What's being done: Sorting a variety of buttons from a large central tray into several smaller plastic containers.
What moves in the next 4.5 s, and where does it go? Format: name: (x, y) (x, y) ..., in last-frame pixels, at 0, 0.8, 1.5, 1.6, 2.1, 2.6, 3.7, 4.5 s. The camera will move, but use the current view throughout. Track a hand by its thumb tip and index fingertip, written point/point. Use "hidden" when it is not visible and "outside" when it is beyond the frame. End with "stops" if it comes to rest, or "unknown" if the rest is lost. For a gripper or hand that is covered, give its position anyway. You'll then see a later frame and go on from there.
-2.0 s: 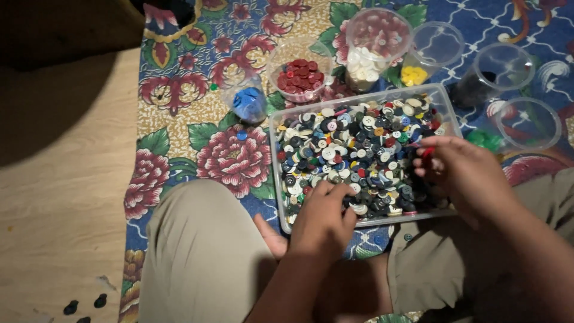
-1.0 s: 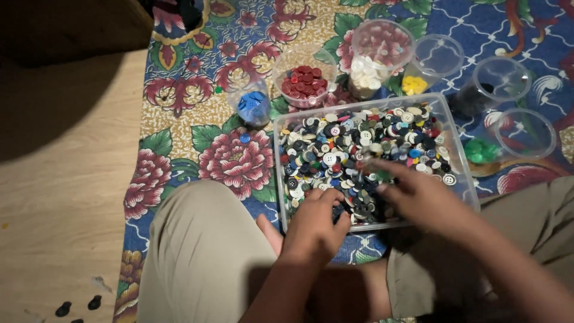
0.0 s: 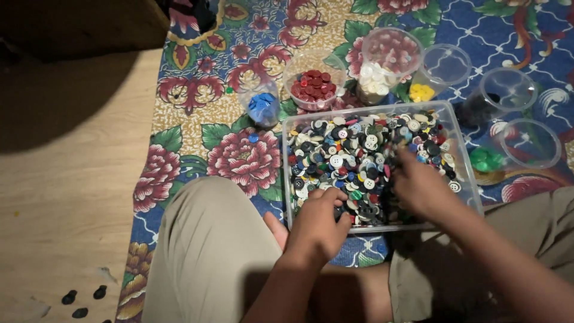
left hand: (345, 216)/(344, 201) (331, 213)/(332, 194) (334, 217)/(335, 201) (334, 216)/(334, 201) (334, 215)/(333, 197) (332, 212)/(328, 191) (332, 204)/(342, 177) (342, 182)/(350, 171)
right hand: (395, 177)/(395, 157) (353, 82)/(343, 84) (381, 201)/(357, 180) (390, 184)/(371, 175) (361, 181)/(356, 156) (379, 159)/(362, 133) (395, 164)/(388, 155) (437, 180)/(429, 164)

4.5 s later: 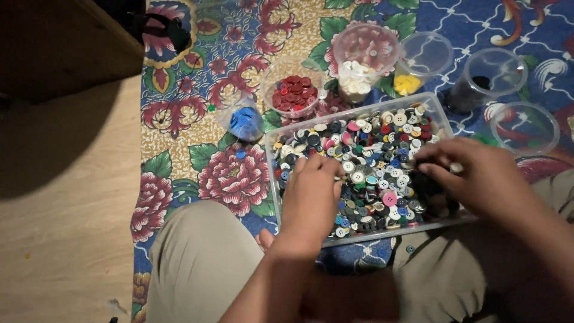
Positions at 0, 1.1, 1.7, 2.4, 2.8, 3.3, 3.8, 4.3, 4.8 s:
green button: hidden hidden (364, 190) (377, 194) (426, 166) hidden hidden hidden hidden
left hand: (334, 188)/(340, 175) (357, 190)/(357, 185) (356, 199)/(354, 198) (373, 206)/(375, 200) (369, 203)/(361, 187) (370, 214)/(362, 196) (337, 210)/(326, 185) (360, 183)/(333, 157) (351, 158)/(309, 135)
right hand: (432, 173)/(422, 158) (427, 185)/(420, 171) (397, 217)/(401, 210) (389, 206)/(375, 192) (440, 171)/(428, 157) (478, 153)/(469, 136) (384, 202)/(369, 180) (415, 208)/(389, 189) (412, 191)/(385, 178)

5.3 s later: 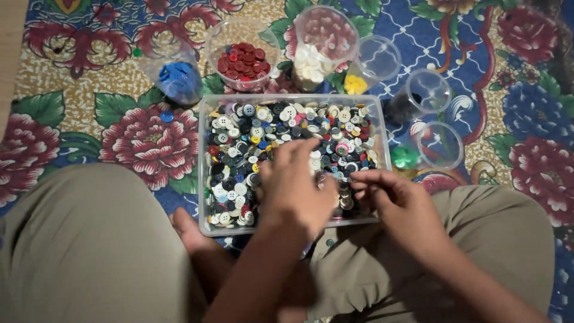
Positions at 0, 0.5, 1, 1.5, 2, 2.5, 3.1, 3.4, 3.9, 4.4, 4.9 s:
green button: hidden hidden (310, 150) (310, 150) (259, 163) (277, 164) (301, 166) (315, 181) (358, 197) (465, 163) hidden
left hand: (327, 182)/(316, 144) (257, 170)/(251, 146) (250, 161)/(256, 150) (257, 166)/(258, 151) (260, 171)/(261, 159) (262, 173)/(268, 166) (257, 182)/(258, 175) (316, 200)/(317, 182) (290, 223)/(285, 198) (291, 228)/(290, 210) (300, 247)/(303, 240)
right hand: (372, 191)/(354, 178) (340, 209)/(318, 193) (317, 207)/(300, 193) (298, 166)/(289, 160) (294, 157)/(289, 153) (308, 166)/(309, 164) (303, 176)/(295, 160) (329, 174)/(310, 171) (383, 188)/(356, 179) (497, 163)/(493, 158) (363, 214)/(337, 211)

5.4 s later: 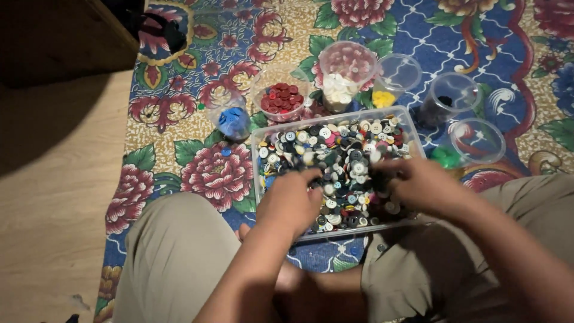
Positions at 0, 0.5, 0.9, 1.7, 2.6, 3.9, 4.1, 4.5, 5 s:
left hand: (316, 192)/(319, 178) (337, 209)/(332, 222) (321, 178)/(319, 166) (335, 199)/(324, 177) (307, 175)/(300, 154) (330, 211)/(325, 208) (329, 211)/(326, 205) (347, 202)/(356, 194) (328, 221)/(331, 202)
right hand: (389, 188)/(370, 175) (360, 224)/(353, 222) (392, 178)/(366, 165) (332, 192)/(349, 178) (392, 155)/(375, 146) (346, 214)/(353, 212) (350, 216)/(351, 208) (364, 205)/(356, 190) (379, 192)/(375, 176)

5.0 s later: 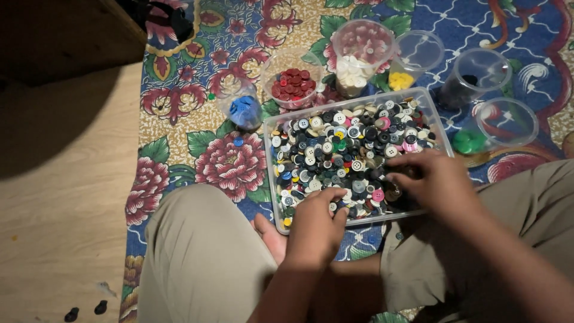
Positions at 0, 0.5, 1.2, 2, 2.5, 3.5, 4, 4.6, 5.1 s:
black button: hidden hidden hidden (399, 113) (468, 69) (471, 77) stops
left hand: (342, 214)/(344, 194) (339, 212)/(342, 194) (336, 212)/(339, 195) (333, 216)/(339, 197) (331, 215)/(337, 195) (331, 216)/(335, 191) (318, 212)/(334, 195) (320, 205)/(321, 184) (346, 192)/(351, 170)
right hand: (395, 182)/(391, 164) (404, 171)/(398, 176) (382, 157)/(386, 132) (405, 123)/(402, 123) (476, 72)/(466, 77) (502, 66)/(491, 65) (368, 166)/(367, 152) (362, 171)/(356, 160) (407, 154)/(396, 139)

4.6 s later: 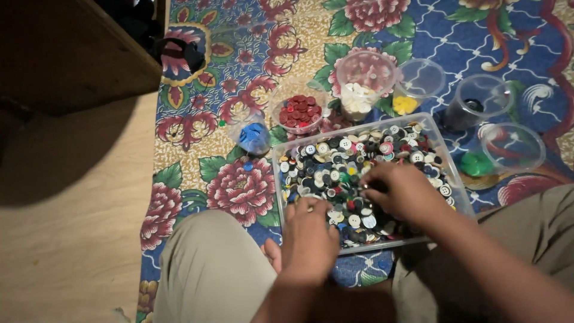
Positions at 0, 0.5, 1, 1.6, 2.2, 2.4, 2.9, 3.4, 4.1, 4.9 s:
green button: hidden (361, 187) (361, 187) (361, 192) (360, 198) (360, 200) (373, 204) (414, 202) (410, 215) (416, 203)
green button: hidden hidden hidden hidden hidden hidden hidden (359, 195) (370, 197) (414, 203)
left hand: (329, 230)/(330, 209) (355, 218)/(360, 196) (345, 206)/(348, 203) (349, 201)/(348, 193) (354, 207)/(348, 207) (356, 210)/(358, 201) (365, 207)/(363, 202) (348, 199)/(353, 191) (364, 202)/(367, 200) (346, 217)/(353, 210)
right hand: (371, 196)/(365, 185) (415, 179)/(404, 164) (371, 197)/(367, 187) (383, 195)/(382, 189) (425, 188)/(412, 178) (424, 189)/(412, 182) (395, 210)/(391, 197) (417, 204)/(405, 193) (401, 201)/(390, 198) (419, 197)/(408, 187)

